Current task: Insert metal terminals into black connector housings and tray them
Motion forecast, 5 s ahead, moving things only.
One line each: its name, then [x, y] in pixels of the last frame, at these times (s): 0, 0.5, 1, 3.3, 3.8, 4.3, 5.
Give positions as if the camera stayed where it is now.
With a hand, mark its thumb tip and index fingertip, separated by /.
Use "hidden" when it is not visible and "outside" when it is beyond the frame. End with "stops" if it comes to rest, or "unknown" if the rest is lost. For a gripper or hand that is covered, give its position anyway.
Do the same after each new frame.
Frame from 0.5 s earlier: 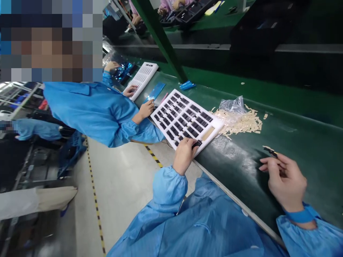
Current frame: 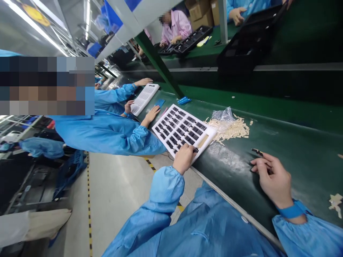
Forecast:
black connector housing: [195, 150] [194, 148] [261, 158] [257, 161] [261, 161] [279, 158] [299, 155]
clear plastic bag: [222, 119] [222, 119] [222, 119] [222, 119] [234, 119] [237, 121] [235, 128]
small black and tan terminal strip: [257, 152] [258, 151] [279, 145] [271, 145] [275, 145] [300, 142] [336, 140]
left hand: [194, 154]/[194, 151] [193, 151]/[194, 146] [252, 160]/[263, 160] [209, 137]/[210, 135] [231, 135]/[229, 125] [249, 136]/[249, 127] [255, 168]/[263, 156]
right hand: [258, 161]/[259, 154] [260, 159]/[261, 153] [271, 152]/[275, 144] [265, 155]/[268, 145] [270, 154]/[273, 145] [292, 152]/[295, 143] [317, 151]/[326, 141]

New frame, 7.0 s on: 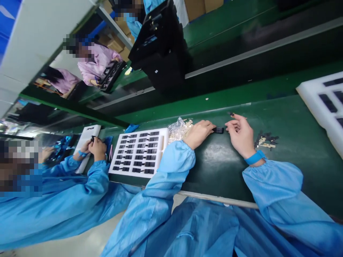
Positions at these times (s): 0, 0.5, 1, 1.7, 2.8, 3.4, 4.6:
black connector housing: [218, 130] [218, 132] [217, 129] [212, 133] stops
small black and tan terminal strip: [232, 114] [230, 116] [231, 117] [220, 132] [219, 135] [218, 135] [216, 137]
left hand: [213, 131]/[216, 127] [216, 137]/[217, 128] [215, 130]/[217, 126] [213, 138]/[215, 131] [213, 141]/[217, 133] [213, 141]/[217, 133] [215, 139]/[213, 136]
right hand: [228, 124]/[230, 117] [228, 126]/[230, 118] [227, 125]/[230, 119] [216, 135]/[219, 134] [216, 138]/[217, 138] stops

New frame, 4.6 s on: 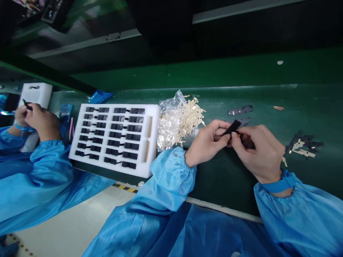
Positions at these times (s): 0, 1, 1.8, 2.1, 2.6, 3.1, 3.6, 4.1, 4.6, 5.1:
left hand: [238, 137]/[232, 129] [231, 136]/[228, 129] [236, 141]/[230, 134] [233, 138]/[231, 132] [228, 138]/[233, 130] [230, 138]/[232, 130] [239, 136]/[229, 130] [240, 138]/[231, 133] [234, 133]/[232, 130] [234, 135]/[233, 130]
right hand: [236, 135]/[236, 132] [239, 131]/[236, 126] [241, 135]/[243, 138] [240, 134]/[243, 137] [239, 134]/[241, 136] [241, 133]/[243, 135] [243, 130]/[244, 132] [241, 131]/[244, 134] [247, 128]/[244, 131] [243, 131]/[244, 135]

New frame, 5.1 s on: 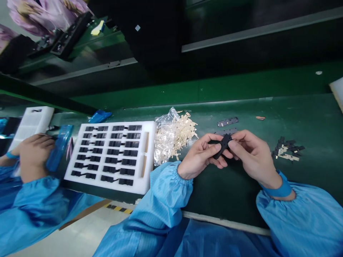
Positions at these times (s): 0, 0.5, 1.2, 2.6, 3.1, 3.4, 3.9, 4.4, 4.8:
black connector housing: [223, 145] [222, 145] [222, 147] [221, 147] [225, 152] [222, 147] [221, 147] [225, 134] [221, 133]
left hand: [222, 145]/[222, 141] [221, 146]/[222, 141] [221, 146]/[222, 142] [220, 147]/[221, 144] [222, 152]/[225, 148] [221, 148]/[221, 144] [227, 149]/[225, 147] [223, 138]/[223, 128] [222, 134]/[222, 133]
right hand: [229, 142]/[231, 145] [224, 145]/[229, 145] [233, 139]/[235, 141] [229, 140]/[222, 138] [234, 138]/[225, 147] [222, 146]/[219, 140] [225, 144]/[227, 144] [240, 128]/[237, 127] [292, 123]/[289, 122]

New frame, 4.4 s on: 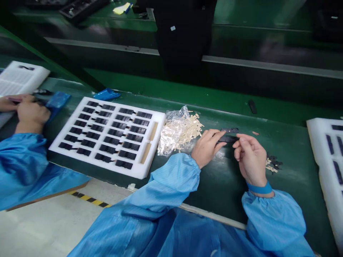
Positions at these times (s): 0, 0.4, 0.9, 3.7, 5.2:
black connector housing: [227, 139] [223, 138] [228, 141] [214, 139] [209, 144]
left hand: [224, 142]/[226, 134] [224, 139]/[224, 138] [225, 144]/[228, 142] [219, 143]/[217, 144] [214, 150]/[214, 146]
right hand: [241, 137]/[238, 136] [280, 141]/[278, 140] [271, 158]/[270, 153] [219, 151]/[216, 153] [218, 148]/[214, 146]

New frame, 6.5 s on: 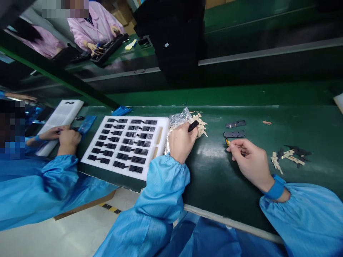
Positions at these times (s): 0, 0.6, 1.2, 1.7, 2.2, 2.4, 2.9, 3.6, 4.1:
black connector housing: [193, 126] [218, 142] [212, 145] [210, 145] [200, 132] [196, 126] [203, 132] [219, 148] [222, 152]
small black and tan terminal strip: [228, 142] [229, 146] [223, 144] [223, 145] [223, 145] [208, 126] [216, 133] [225, 141] [232, 147]
left hand: [194, 130]/[193, 134] [228, 147]/[221, 148] [221, 148]/[219, 145] [217, 149]/[214, 144] unknown
right hand: [232, 146]/[230, 147] [232, 147]/[229, 148] [227, 147]/[225, 148] [225, 147]/[224, 146] [228, 147]/[226, 147] [233, 147]/[229, 148] [225, 151]/[224, 153] [236, 143]/[232, 152] [230, 149]/[232, 149]

